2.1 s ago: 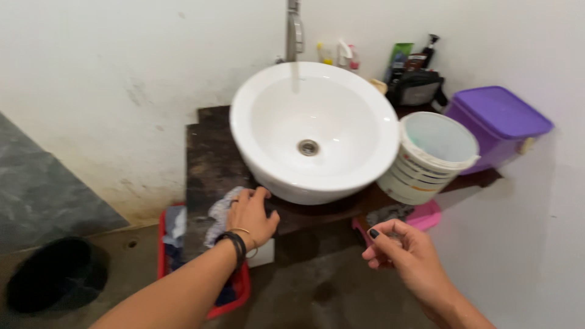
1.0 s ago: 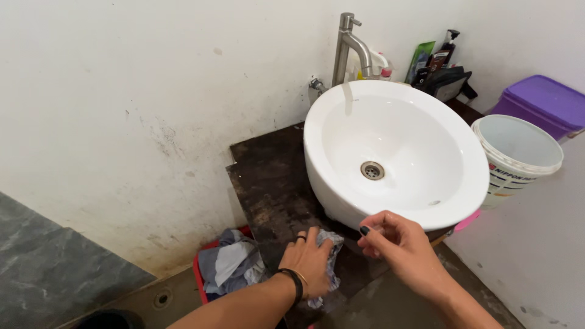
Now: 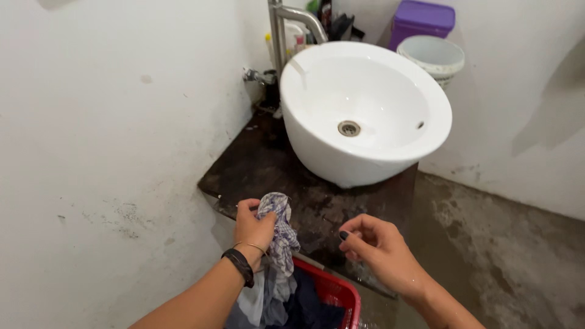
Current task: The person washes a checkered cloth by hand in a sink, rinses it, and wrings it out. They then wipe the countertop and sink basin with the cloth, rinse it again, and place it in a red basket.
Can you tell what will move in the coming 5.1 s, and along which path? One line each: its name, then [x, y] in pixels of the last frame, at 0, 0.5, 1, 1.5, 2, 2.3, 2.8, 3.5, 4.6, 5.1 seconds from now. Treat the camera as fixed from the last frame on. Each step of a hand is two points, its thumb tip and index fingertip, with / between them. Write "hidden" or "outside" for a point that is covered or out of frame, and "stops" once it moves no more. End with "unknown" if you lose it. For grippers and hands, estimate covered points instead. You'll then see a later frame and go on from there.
purple and white checkered cloth: [279, 228] [272, 216] [257, 206] [244, 174] [254, 137] [257, 138] [296, 209] [271, 203] [454, 273] [283, 210]
left hand: [270, 216]/[256, 205] [265, 204]/[252, 190] [252, 192]/[247, 177] [237, 163]/[227, 153] [251, 133]/[256, 113] [251, 144]/[262, 126] [287, 214]/[298, 202] [276, 216]/[275, 202] [423, 247]/[421, 233] [278, 214]/[277, 197]
right hand: [343, 236]/[340, 236] [343, 231]/[341, 233] [306, 240]/[311, 238] [292, 246]/[299, 243] [299, 250]/[304, 247] [301, 247]/[306, 246] [292, 236]/[296, 233] [327, 245]/[328, 241] [376, 244]/[377, 240] [378, 250]/[377, 245]

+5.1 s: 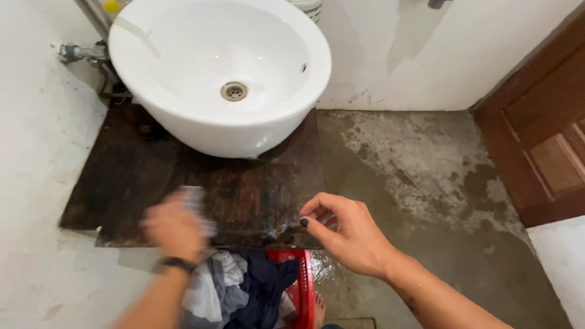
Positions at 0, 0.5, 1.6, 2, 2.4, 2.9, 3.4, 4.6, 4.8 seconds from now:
purple and white checkered cloth: [195, 207] [183, 182] [155, 153] [254, 174] [338, 169] [150, 176] [233, 177] [125, 122] [135, 131]
left hand: [189, 212]/[183, 194] [169, 169]/[167, 154] [179, 169]/[160, 151] [269, 189]/[258, 169] [338, 175]/[338, 161] [170, 188]/[161, 170] [231, 191]/[230, 189] [136, 138]/[119, 111] [136, 117]/[132, 93]
right hand: [309, 222]/[307, 216] [285, 223]/[285, 217] [288, 214]/[288, 207] [307, 209]/[306, 202] [320, 200]/[319, 195] [328, 210]/[325, 204] [300, 214]/[298, 206] [257, 221]/[259, 212] [248, 219]/[251, 212]

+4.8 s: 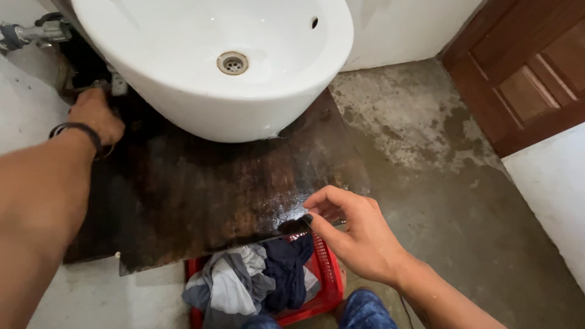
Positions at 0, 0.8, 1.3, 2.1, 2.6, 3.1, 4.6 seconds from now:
purple and white checkered cloth: [122, 140] [209, 184] [328, 165] [342, 123] [256, 177] [321, 182] [419, 119]
left hand: [114, 122]/[101, 95] [200, 214]/[198, 193] [329, 185]/[328, 169] [350, 144]/[346, 126] [265, 183]/[261, 164] [318, 198]/[319, 188] [414, 113]/[411, 103]
right hand: [313, 217]/[310, 207] [307, 212]/[304, 195] [388, 206]/[377, 181] [434, 197]/[422, 181] [445, 194]/[434, 178] [429, 201]/[415, 184] [472, 105]/[459, 101]

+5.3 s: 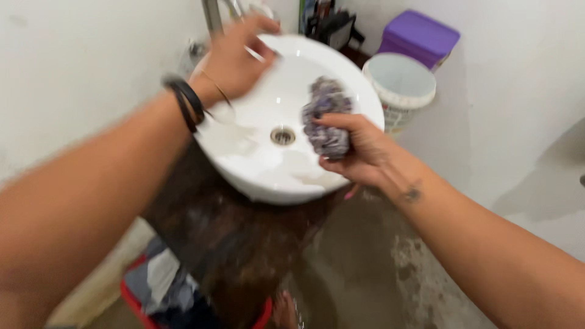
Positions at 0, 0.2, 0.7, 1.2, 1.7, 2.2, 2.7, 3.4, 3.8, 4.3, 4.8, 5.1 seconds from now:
purple and white checkered cloth: [328, 119] [296, 103] [256, 85] [239, 90] [264, 112] [260, 91] [253, 94] [272, 84] [253, 94] [266, 118] [262, 92] [254, 93]
left hand: [276, 60]/[276, 40] outside/[216, 3] outside outside [243, 81]/[249, 82] [244, 74]/[235, 80] [252, 69]/[249, 79] [272, 71]/[270, 65] [223, 85]/[238, 88] [259, 72]/[254, 88] [256, 70]/[256, 82] [225, 81]/[230, 84]
right hand: [324, 118]/[316, 121] [287, 99]/[282, 104] [246, 74]/[245, 89] [226, 85]/[226, 93] [254, 97]/[249, 103] [253, 65]/[246, 81] [248, 110]/[251, 110] [260, 72]/[251, 84] [259, 78]/[253, 82] [264, 98]/[256, 109] [245, 82]/[238, 87] [255, 69]/[253, 78]

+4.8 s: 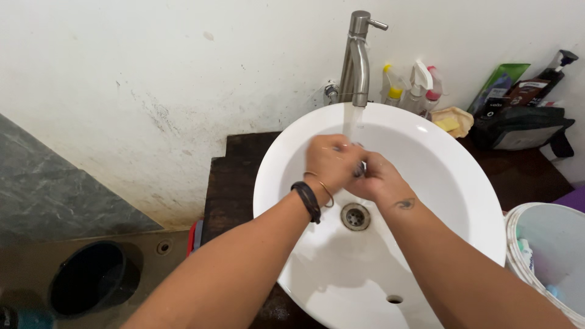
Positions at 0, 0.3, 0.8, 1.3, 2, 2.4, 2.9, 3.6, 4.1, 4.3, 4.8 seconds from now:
purple and white checkered cloth: [359, 168] [353, 163] [356, 175] [339, 169] [360, 168] [351, 200] [357, 155] [366, 165] [411, 194] [416, 205] [411, 224]
left hand: [360, 150]/[353, 161] [328, 139]/[333, 143] [349, 143]/[350, 146] [400, 194]/[387, 193] [324, 142]/[337, 145] [366, 146]/[362, 163] [342, 122]/[348, 145] [338, 159]/[354, 164] [373, 172]/[359, 184] [372, 209]/[368, 201] [405, 62]/[403, 27]
right hand: [354, 144]/[345, 144] [372, 138]/[361, 148] [365, 167]/[357, 161] [370, 150]/[340, 166] [383, 133]/[368, 149] [360, 178]/[340, 183] [373, 132]/[354, 139] [361, 144]/[367, 160] [426, 142]/[422, 161] [431, 152]/[427, 172] [423, 173]/[420, 191]

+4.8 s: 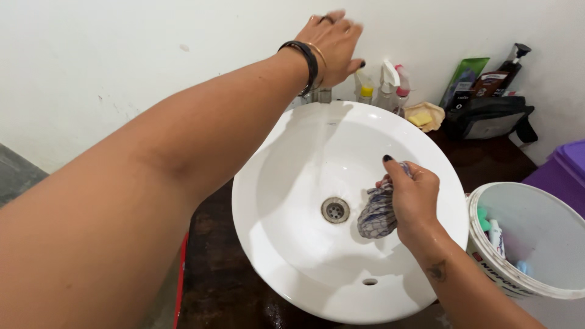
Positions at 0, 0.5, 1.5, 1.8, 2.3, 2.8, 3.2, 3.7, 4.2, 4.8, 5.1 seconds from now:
purple and white checkered cloth: [379, 210] [382, 214] [235, 177] [257, 144] [245, 188] [245, 224] [282, 121] [273, 134] [293, 125] [275, 137] [262, 217]
left hand: [359, 61]/[354, 29] [350, 65]/[342, 38] [237, 188]/[235, 159] [252, 149]/[262, 140] [245, 201]/[248, 187] [242, 225]/[241, 202] [279, 127]/[291, 123] [272, 148]/[280, 143] [291, 132]/[296, 121] [277, 135]/[290, 144] [262, 216]/[271, 209]
right hand: [386, 161]/[385, 178] [406, 159]/[405, 176] [273, 220]/[283, 204] [266, 224]/[274, 213] [262, 213]/[268, 209] [269, 221]/[273, 213] [252, 228]/[267, 214] [253, 228]/[270, 213] [253, 231]/[271, 215] [258, 227]/[270, 213] [272, 225]/[276, 214]

